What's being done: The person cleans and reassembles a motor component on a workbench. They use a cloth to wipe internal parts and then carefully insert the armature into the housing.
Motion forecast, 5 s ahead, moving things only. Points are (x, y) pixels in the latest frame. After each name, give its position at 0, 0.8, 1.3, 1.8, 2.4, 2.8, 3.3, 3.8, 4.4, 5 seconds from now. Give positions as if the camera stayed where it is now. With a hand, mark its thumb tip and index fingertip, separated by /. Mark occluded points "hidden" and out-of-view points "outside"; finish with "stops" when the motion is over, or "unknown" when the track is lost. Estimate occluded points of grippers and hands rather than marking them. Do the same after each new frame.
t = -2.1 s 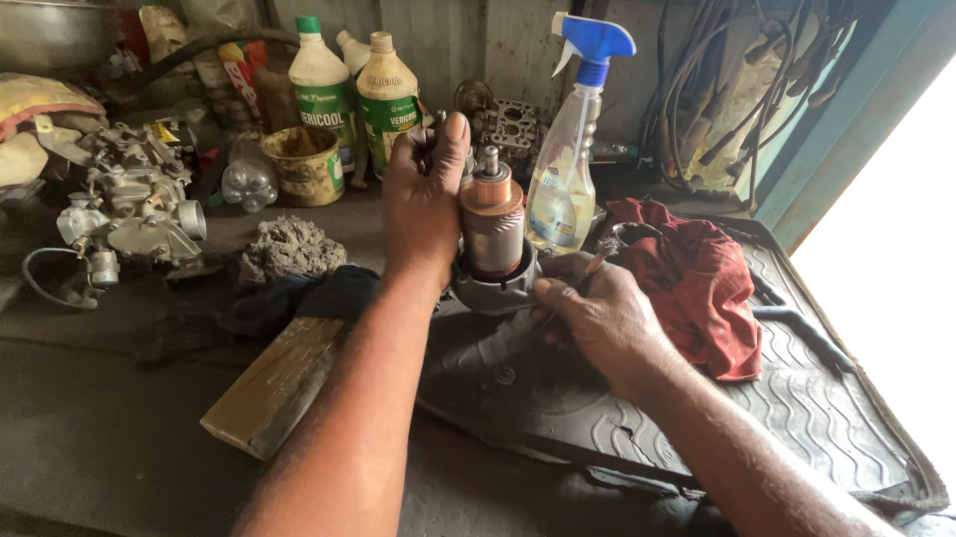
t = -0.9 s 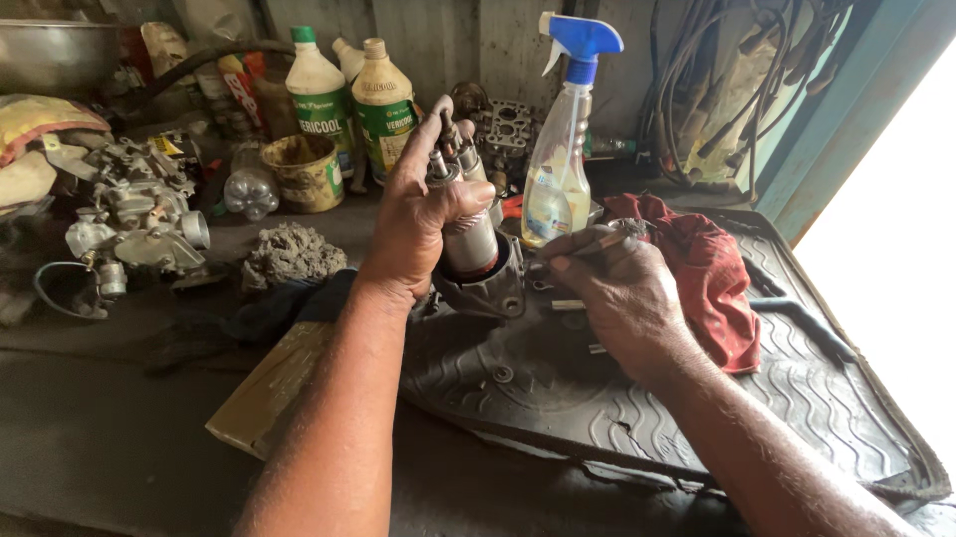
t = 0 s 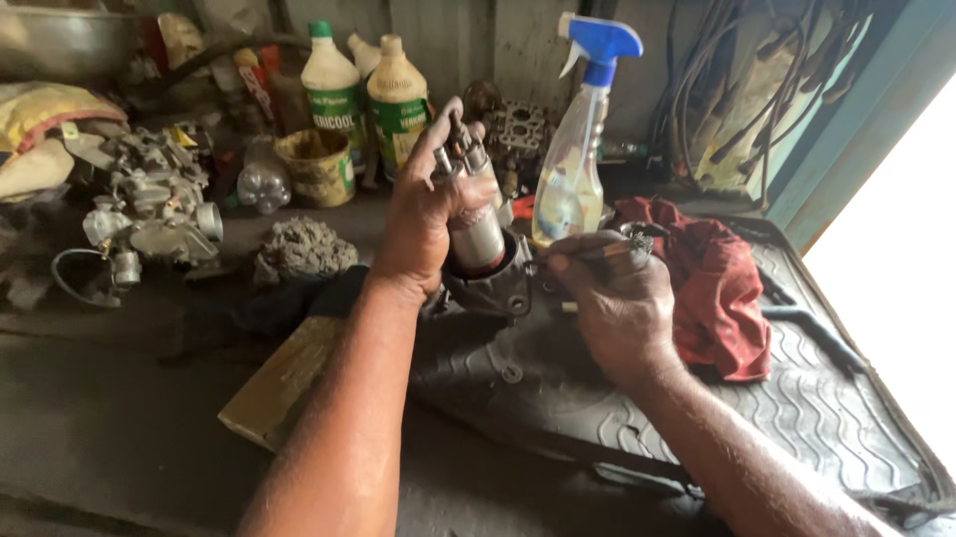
thin metal scraper blade with orange patch: (595, 251) (582, 254) (583, 248) (557, 273) (542, 272) (542, 285) (549, 284) (555, 305) (545, 289) (535, 274)
right hand: (556, 258)/(551, 249) (551, 251)/(552, 248) (578, 272)/(580, 260) (567, 286)/(557, 255) (564, 288)/(547, 274) (563, 292)/(547, 278) (560, 300)/(546, 285) (552, 303)/(540, 286) (552, 300)/(541, 284) (550, 295)/(538, 278)

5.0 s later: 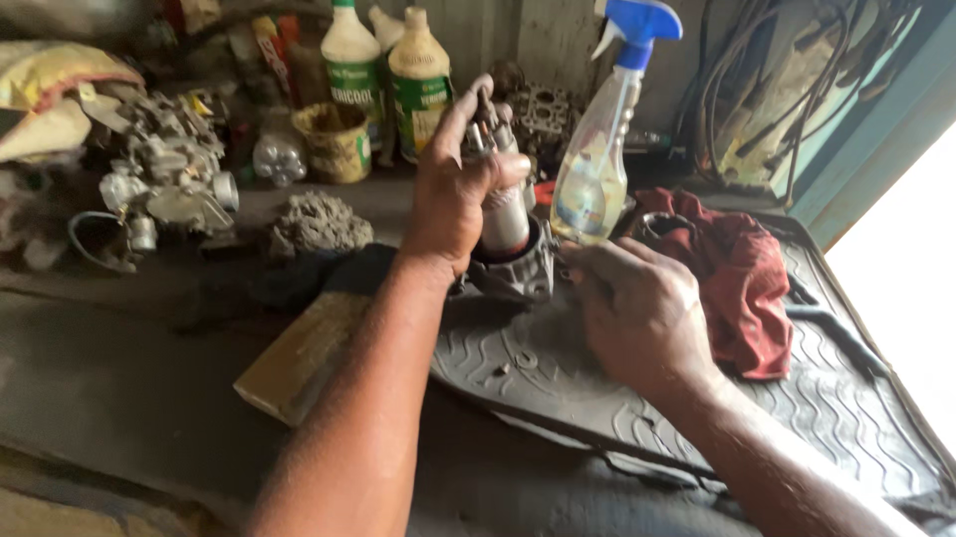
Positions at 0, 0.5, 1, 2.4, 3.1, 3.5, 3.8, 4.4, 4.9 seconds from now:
thin metal scraper blade with orange patch: (565, 257) (563, 259) (560, 262) (566, 277) (573, 255) (586, 251) (573, 263) (575, 280) (576, 294)
left hand: (509, 166)/(487, 85) (500, 163)/(486, 82) (501, 169)/(492, 80) (498, 163)/(498, 76) stops
right hand: (578, 279)/(567, 261) (577, 280)/(558, 263) (578, 277)/(563, 258) (583, 292)/(569, 276) (579, 264)/(572, 250) (598, 258)/(589, 240) (588, 273)/(574, 254) (580, 291)/(567, 272) (579, 303)/(569, 284)

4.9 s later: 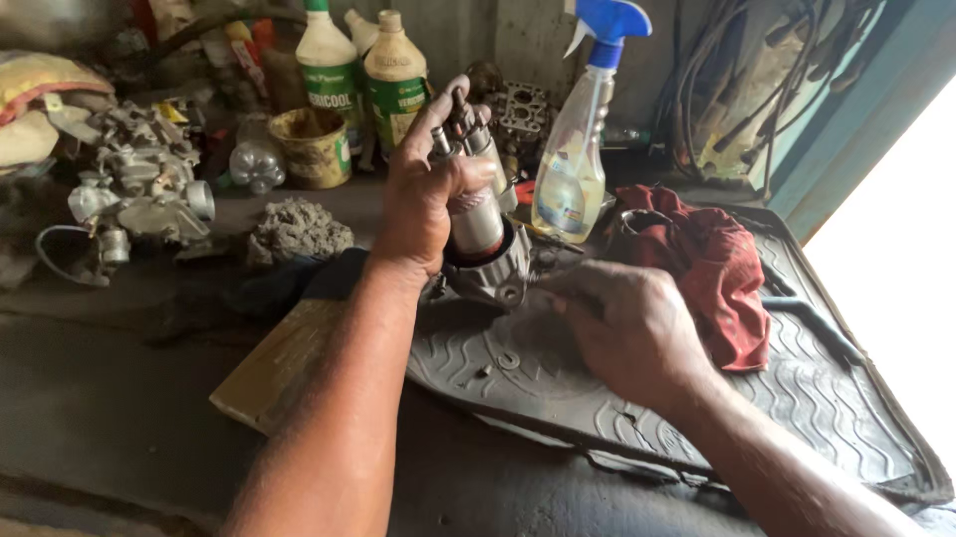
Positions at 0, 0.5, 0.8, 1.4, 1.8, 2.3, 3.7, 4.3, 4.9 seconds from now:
thin metal scraper blade with orange patch: (550, 291) (552, 290) (550, 276) (553, 262) (555, 254) (557, 244) hidden (539, 255) (541, 280)
left hand: (474, 162)/(467, 78) (478, 165)/(469, 78) (488, 164)/(467, 72) (486, 154)/(458, 77) (496, 160)/(470, 79) (460, 166)/(469, 77) (468, 162)/(475, 104) (470, 155)/(491, 108) (470, 166)/(461, 156)
right hand: (553, 300)/(543, 282) (559, 291)/(554, 273) (553, 283)/(545, 265) (556, 276)/(544, 256) (548, 269)/(536, 254) (561, 256)/(555, 238) (563, 285)/(545, 265) (547, 273)/(533, 252) (551, 294)/(531, 276)

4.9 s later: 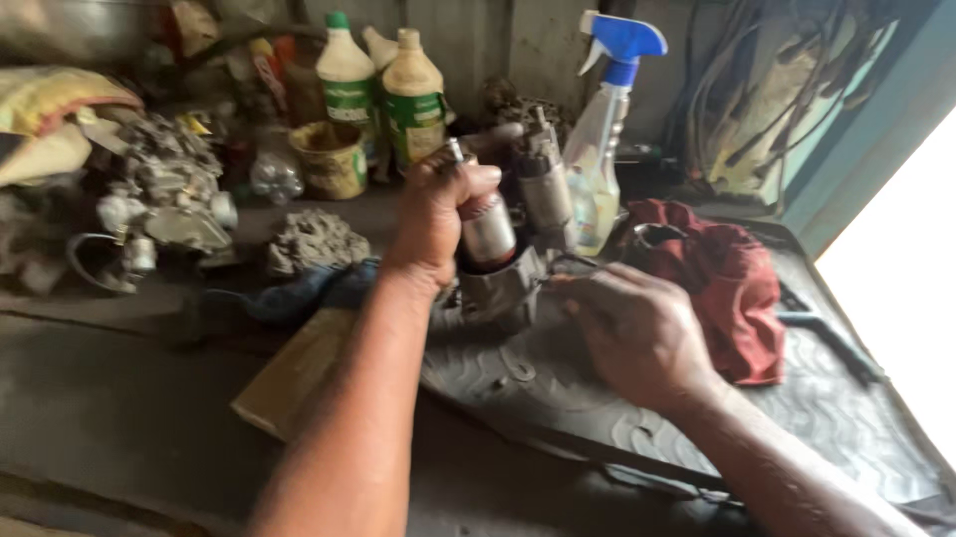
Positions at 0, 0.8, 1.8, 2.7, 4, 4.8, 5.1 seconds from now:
left hand: (487, 169)/(478, 159) (487, 160)/(494, 147) (504, 157)/(498, 169) (490, 160)/(483, 167) (489, 153)/(487, 158) (494, 163)/(492, 167) (491, 164)/(496, 163)
right hand: (566, 298)/(546, 279) (576, 291)/(553, 269) (556, 285)/(543, 261) (578, 286)/(563, 263) (564, 320)/(557, 309) (575, 277)/(563, 258) (579, 282)/(570, 268)

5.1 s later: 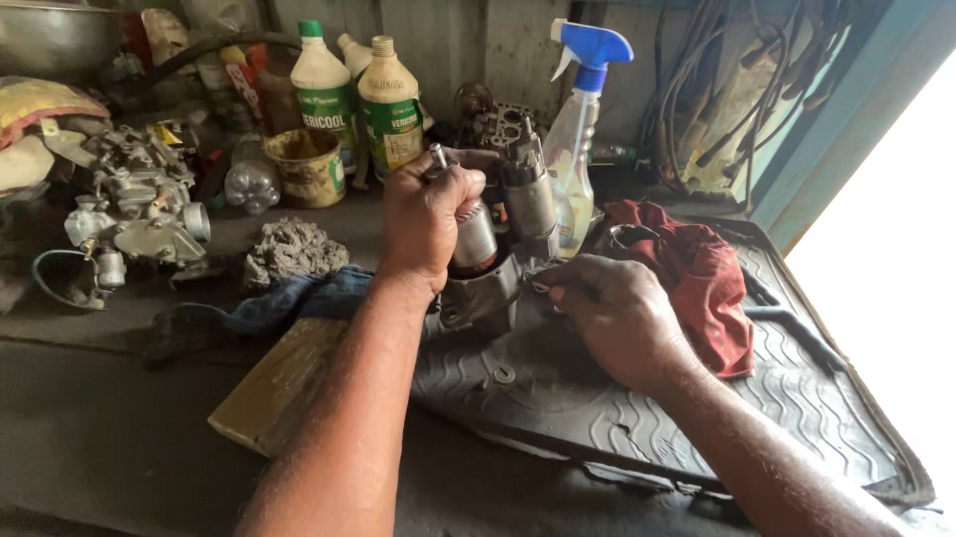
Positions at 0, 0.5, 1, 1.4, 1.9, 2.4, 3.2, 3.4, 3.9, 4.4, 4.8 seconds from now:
starter motor assembly with exposed armature: (481, 242) (483, 237) (489, 240) (482, 236) (472, 230) (484, 230) (510, 232) (508, 233) (480, 226) (486, 230) (486, 233)
thin metal scraper blade with orange patch: (544, 288) (555, 280) (542, 300) (539, 293) (570, 354) (562, 392) stops
red cloth rag: (704, 294) (704, 294) (704, 294) (704, 294) (704, 294) (646, 324) (539, 261) (536, 272) (533, 258) (532, 241) (571, 275)
left hand: (471, 178)/(476, 178) (472, 168)/(472, 179) (484, 171)/(487, 179) (474, 166)/(475, 179) (452, 161)/(455, 163) (473, 158)/(467, 139) (516, 157)/(511, 154) (502, 154)/(499, 154) (455, 154)/(456, 153) (482, 171)/(490, 158) (470, 176)/(478, 164)
right hand: (561, 292)/(552, 278) (559, 295)/(551, 273) (553, 308)/(537, 288) (555, 303)/(540, 286) (583, 353)/(559, 337) (644, 311)/(648, 319) (544, 259)/(546, 238) (546, 275)/(547, 259) (550, 284)/(533, 261) (528, 287)/(531, 249) (559, 305)/(576, 293)

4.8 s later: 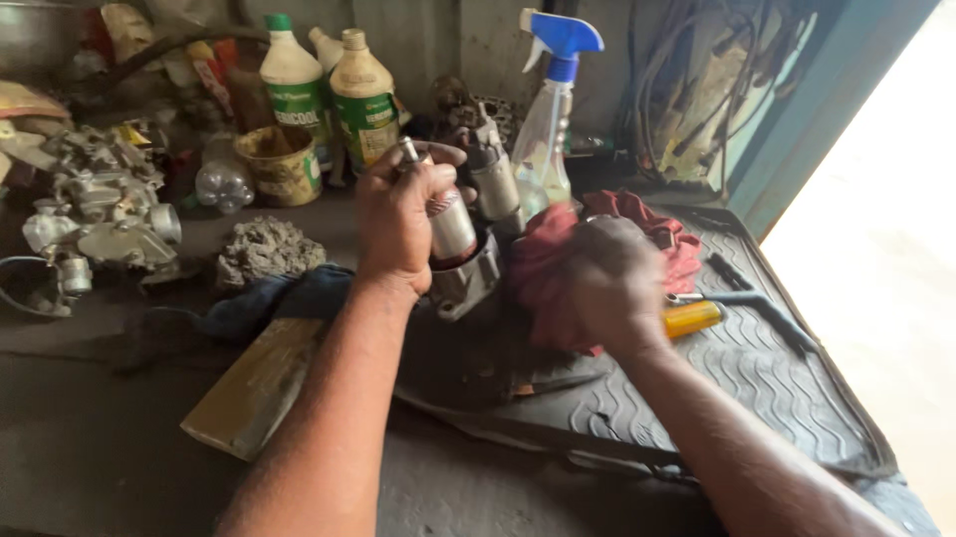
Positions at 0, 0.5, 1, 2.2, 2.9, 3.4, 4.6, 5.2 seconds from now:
thin metal scraper blade with orange patch: (542, 386) (542, 386) (542, 386) (542, 386) (542, 386) (542, 386) (542, 386) (539, 286)
red cloth rag: (547, 273) (521, 289) (522, 277) (513, 303) (540, 300) (519, 315) (605, 275) (657, 245)
left hand: (442, 176)/(450, 163) (456, 173)/(462, 167) (446, 174)/(456, 163) (454, 171)/(466, 166) (453, 175)/(463, 166) (433, 164)/(437, 157) (472, 168)/(471, 170) (461, 168)/(460, 165)
right hand: (537, 303)/(555, 291) (525, 282)/(515, 246) (527, 288)/(524, 263) (515, 289)/(508, 266) (557, 266)/(576, 263) (524, 294)/(523, 284) (628, 245)/(618, 236) (563, 309)/(550, 290)

